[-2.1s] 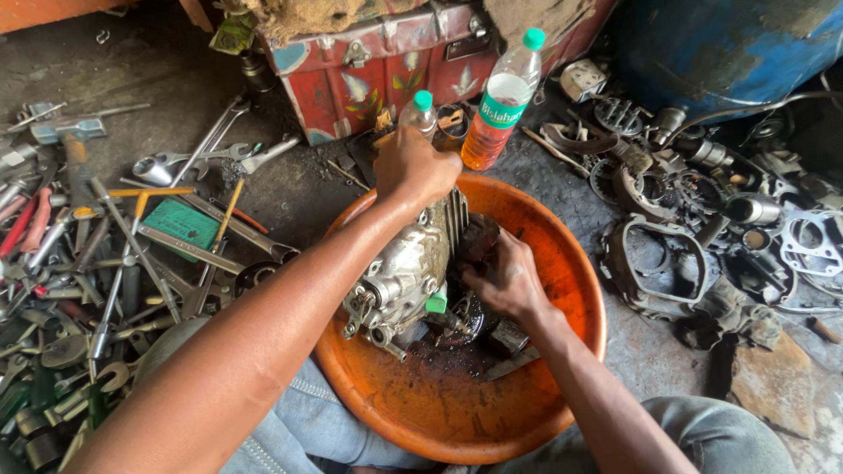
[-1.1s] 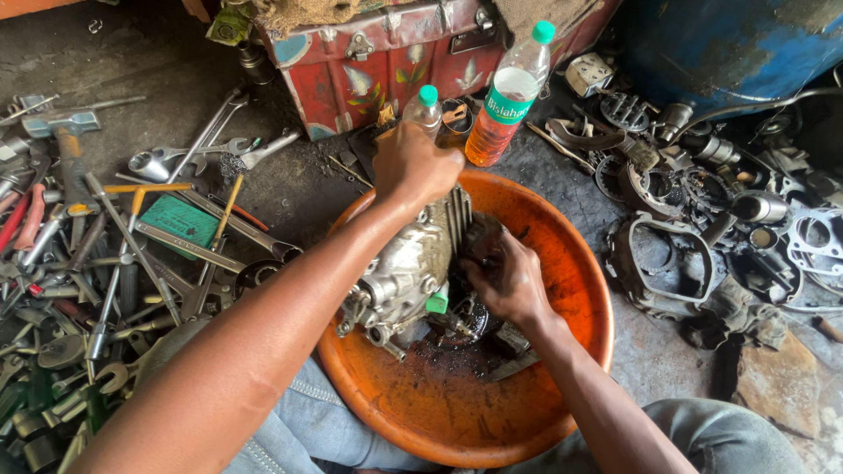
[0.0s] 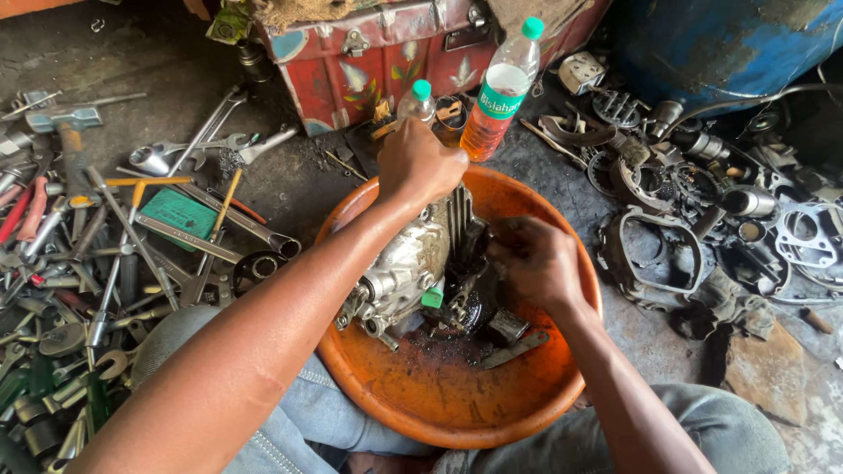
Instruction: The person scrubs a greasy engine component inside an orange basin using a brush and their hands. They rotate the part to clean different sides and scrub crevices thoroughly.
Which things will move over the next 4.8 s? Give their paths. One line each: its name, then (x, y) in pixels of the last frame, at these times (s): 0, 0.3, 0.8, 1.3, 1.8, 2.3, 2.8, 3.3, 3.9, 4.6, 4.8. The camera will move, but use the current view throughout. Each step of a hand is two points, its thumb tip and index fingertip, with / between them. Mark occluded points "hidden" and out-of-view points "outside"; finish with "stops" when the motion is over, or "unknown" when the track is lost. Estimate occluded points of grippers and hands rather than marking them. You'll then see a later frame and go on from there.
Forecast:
dark reddish scrubbing pad: (503, 244) (477, 263) (465, 282) (472, 274) (463, 275) (463, 275) (464, 282) (478, 264) (485, 259) (474, 265) (484, 258)
left hand: (452, 155)/(432, 160) (450, 154)/(431, 162) (452, 151)/(432, 152) (464, 153)/(435, 144) (467, 151)/(438, 154) (457, 150)/(436, 149) (451, 152)/(430, 152) (456, 156)/(433, 158) (477, 161)/(445, 160) (461, 155)/(432, 145) (461, 153)/(432, 148)
right hand: (492, 250)/(500, 221) (470, 269)/(480, 249) (462, 287)/(464, 281) (467, 272)/(471, 261) (480, 301)/(458, 282) (478, 308)/(460, 275) (486, 300)/(459, 285) (476, 257)/(487, 254) (482, 255)/(484, 251) (466, 258)/(467, 248) (471, 247)/(475, 242)

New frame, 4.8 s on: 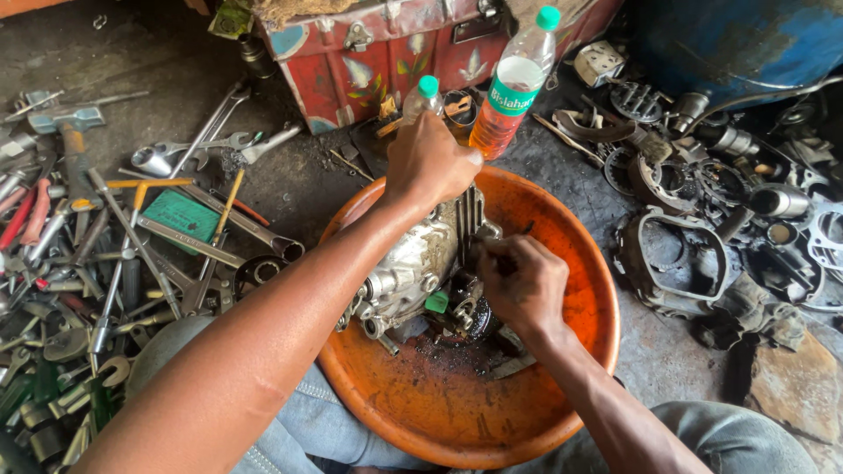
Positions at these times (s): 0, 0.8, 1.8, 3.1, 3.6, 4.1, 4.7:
silver finned engine casing: (419, 261) (416, 263) (421, 257) (420, 254) (415, 252) (416, 244) (414, 237)
dark reddish scrubbing pad: (495, 262) (485, 264) (503, 255) (517, 251) (505, 250) (501, 269) (499, 265)
left hand: (470, 151)/(439, 146) (466, 154)/(441, 157) (466, 147)/(444, 150) (469, 140)/(439, 124) (464, 147)/(438, 149) stops
right hand: (481, 250)/(485, 245) (479, 263)/(473, 255) (492, 245)/(491, 233) (500, 244)/(506, 240) (496, 249)/(494, 243) (489, 266)/(488, 268) (481, 262)/(483, 251)

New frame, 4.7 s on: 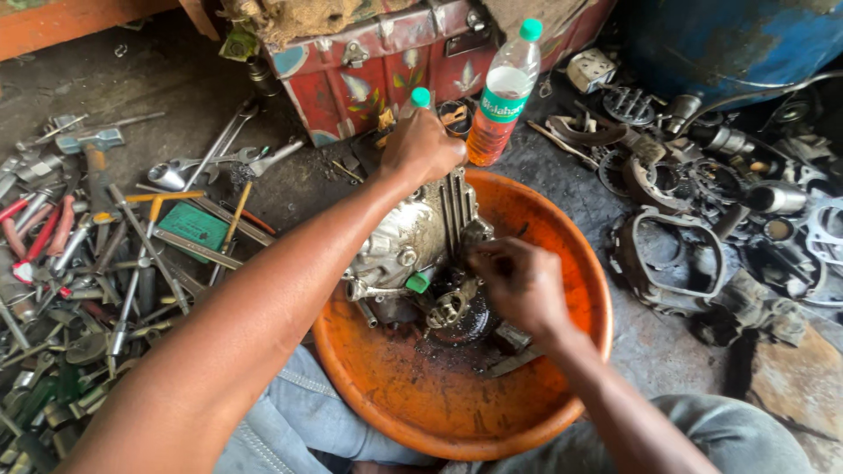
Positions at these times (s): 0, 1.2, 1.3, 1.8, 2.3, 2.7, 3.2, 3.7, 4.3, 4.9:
silver finned engine casing: (411, 240) (432, 239) (420, 236) (405, 252) (404, 245) (411, 231) stops
dark reddish scrubbing pad: (485, 262) (461, 291) (494, 298) (496, 317) (498, 337) stops
small rectangular brush: (512, 337) (512, 337) (512, 337) (508, 333) (514, 278) (508, 289) (490, 279) (428, 292) (435, 293) (454, 276)
left hand: (453, 144)/(434, 155) (488, 145)/(465, 141) (469, 142)/(440, 133) (477, 187)/(429, 140) (423, 255)/(363, 169) (430, 225)/(373, 166) (439, 221)/(381, 144) (442, 229)/(385, 184) stops
right hand: (474, 262)/(476, 251) (476, 291)/(469, 284) (501, 299)/(500, 290) (510, 340)/(505, 317) (503, 270)/(501, 259) (508, 285)/(517, 281) (497, 293)/(508, 284) (424, 294)/(423, 282) (430, 295)/(427, 284) (453, 285)/(447, 274)

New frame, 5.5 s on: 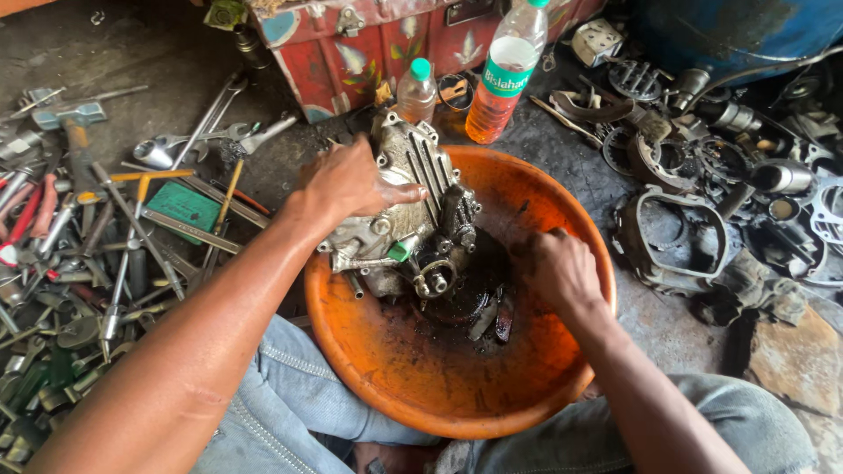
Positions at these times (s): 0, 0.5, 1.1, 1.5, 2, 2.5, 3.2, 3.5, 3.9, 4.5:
silver finned engine casing: (399, 208) (395, 206) (397, 206) (398, 206) (398, 203) (395, 204) (400, 201) (402, 207) (393, 208) (379, 201)
small rectangular brush: (526, 253) (494, 265) stops
flat metal scraper blade: (483, 320) (487, 316) (438, 258) (435, 257) (438, 252) (440, 255) (447, 249) (456, 253) (455, 253) (456, 244)
left hand: (419, 198)/(359, 175) (416, 200)/(358, 149) (422, 202)/(352, 144) (423, 203)/(356, 155) (421, 199)/(350, 145) (415, 196)/(350, 179) (414, 190)/(358, 191) (419, 194)/(355, 177) (397, 194)/(338, 200) (382, 184)/(340, 186)
right hand: (523, 266)/(529, 248) (499, 322)/(490, 309) (434, 264)/(430, 270) (433, 265)/(425, 266) (435, 257)/(428, 261) (432, 259)/(423, 257) (439, 255)/(431, 262) (452, 265)/(452, 271) (437, 252)/(437, 240) (422, 243)/(422, 244)

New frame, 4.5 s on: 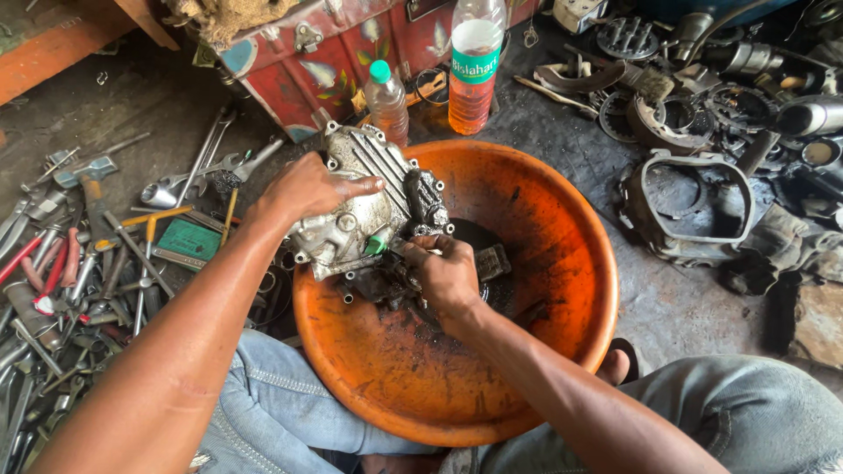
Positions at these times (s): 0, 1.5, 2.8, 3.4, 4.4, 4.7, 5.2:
silver finned engine casing: (371, 208) (379, 203) (391, 198) (397, 206) stops
flat metal scraper blade: (411, 249) (420, 232) (422, 235) (427, 262) (430, 257) (444, 241) (438, 263)
left hand: (370, 191)/(332, 198) (391, 185)/(333, 165) (410, 189)/(343, 179) (417, 204)/(356, 175) (414, 200)/(352, 192) (421, 204)/(359, 196) (421, 204)/(356, 170)
right hand: (408, 247)/(411, 247) (433, 232)/(425, 229) (427, 237)/(430, 236) (432, 257)/(441, 255) (438, 259)/(450, 265) (442, 242)/(457, 242) (427, 264)/(443, 249)

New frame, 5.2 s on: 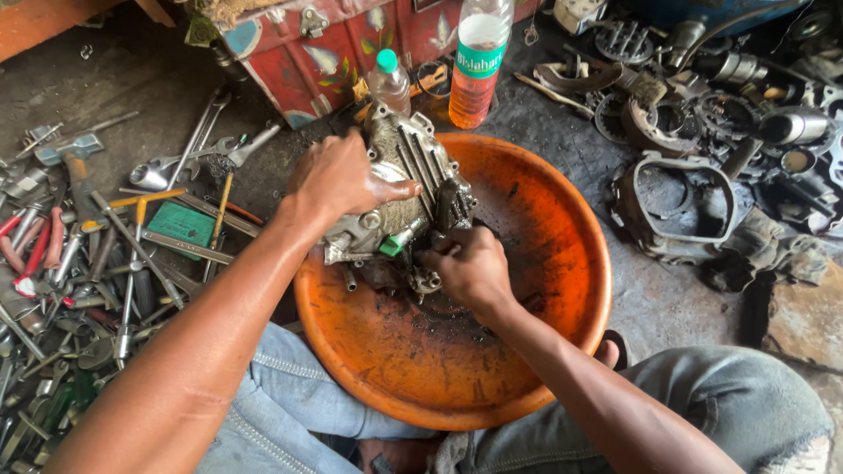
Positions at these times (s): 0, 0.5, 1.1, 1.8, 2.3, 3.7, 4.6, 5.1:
silver finned engine casing: (395, 200) (400, 197) (404, 199) (410, 199) (410, 199) (409, 199) (415, 206) (417, 204)
flat metal scraper blade: (435, 253) (432, 251) (433, 257) (461, 247) (453, 243) (439, 252) (436, 258) (439, 263)
left hand: (420, 194)/(354, 157) (425, 197)/(361, 166) (427, 194)/(363, 157) (436, 191)/(370, 159) (443, 198)/(368, 139) (444, 204)/(372, 144) (450, 204)/(376, 135) (453, 202)/(381, 136)
right hand: (424, 254)/(439, 240) (429, 244)/(436, 250) (435, 255)/(441, 257) (460, 245)/(458, 247) (456, 249)/(455, 249) (443, 255)/(446, 260) (450, 263)/(447, 268) (466, 276)/(462, 269)

